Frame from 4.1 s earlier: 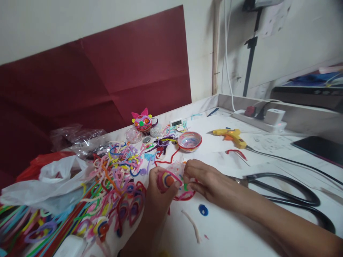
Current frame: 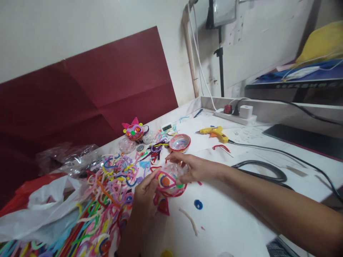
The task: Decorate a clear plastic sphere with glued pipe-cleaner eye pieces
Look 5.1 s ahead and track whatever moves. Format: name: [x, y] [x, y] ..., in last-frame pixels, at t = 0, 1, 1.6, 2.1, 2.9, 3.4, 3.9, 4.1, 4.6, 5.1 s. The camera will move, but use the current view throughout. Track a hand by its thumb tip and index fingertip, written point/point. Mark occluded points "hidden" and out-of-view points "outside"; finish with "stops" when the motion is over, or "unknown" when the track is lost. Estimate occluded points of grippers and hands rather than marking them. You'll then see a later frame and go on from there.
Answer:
left hand: [160, 179]/[159, 170] [166, 185]/[161, 167] [172, 185]/[163, 167] [172, 184]/[164, 167] [171, 186]/[159, 166] [171, 186]/[160, 167] [170, 185]/[160, 167] stops
right hand: [177, 184]/[166, 161] [178, 185]/[167, 163] [176, 185]/[167, 161] [177, 186]/[168, 161] [176, 182]/[167, 162] [175, 182]/[166, 162] [176, 174]/[167, 160] [185, 165]/[175, 154] [195, 176]/[186, 172] [260, 182]/[247, 174]

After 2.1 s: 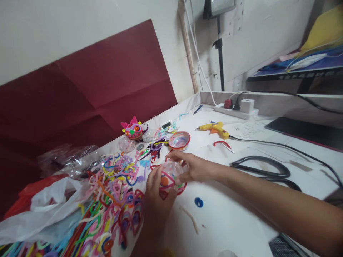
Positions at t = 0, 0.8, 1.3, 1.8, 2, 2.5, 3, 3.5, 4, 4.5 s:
right hand: [176, 185]/[167, 159] [175, 181]/[166, 160] [174, 181]/[165, 161] [175, 173]/[166, 159] [183, 164]/[173, 153] [194, 175]/[185, 171] [262, 178]/[248, 171] [248, 139]/[241, 139] [211, 127]/[214, 124] unknown

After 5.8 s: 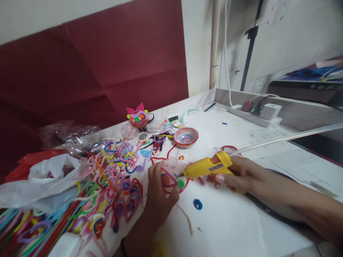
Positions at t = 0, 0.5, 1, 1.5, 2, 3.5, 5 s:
yellow hot glue gun: hidden [209, 167] [206, 167] [196, 160] [192, 157] [191, 155] [227, 146]

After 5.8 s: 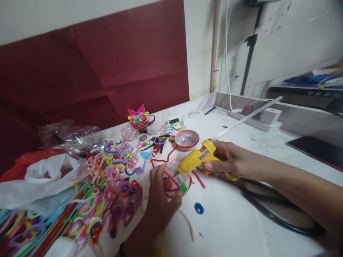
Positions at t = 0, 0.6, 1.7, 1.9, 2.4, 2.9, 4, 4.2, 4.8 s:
right hand: [202, 170]/[203, 161] [197, 168]/[201, 161] [197, 166]/[196, 157] [201, 166]/[200, 158] [207, 169]/[206, 164] [199, 164]/[200, 159] [206, 168]/[208, 163] [209, 170]/[210, 165] [207, 171]/[213, 165]

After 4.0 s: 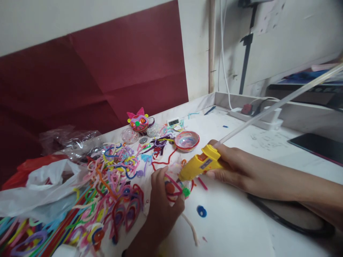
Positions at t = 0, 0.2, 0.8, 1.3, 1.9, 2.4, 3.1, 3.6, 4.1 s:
yellow hot glue gun: [203, 162] [204, 164] [207, 160] [206, 158] [226, 146] [228, 152] stops
right hand: [206, 170]/[209, 165] [209, 172]/[211, 166] [207, 173]/[214, 167] [209, 168]/[214, 168] [220, 152]/[226, 156] [204, 162]/[204, 158] [171, 182]/[173, 164] stops

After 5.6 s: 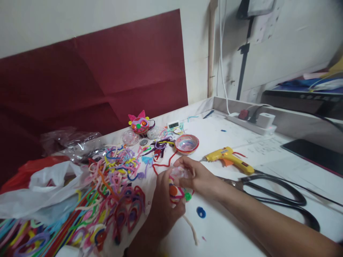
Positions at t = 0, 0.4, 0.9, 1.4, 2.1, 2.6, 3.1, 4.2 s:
right hand: [173, 184]/[176, 169] [174, 184]/[176, 168] [174, 183]/[176, 168] [176, 184]/[177, 169] [174, 184]/[176, 168] [177, 183]/[175, 167] [177, 184]/[175, 167] [183, 186]/[175, 166]

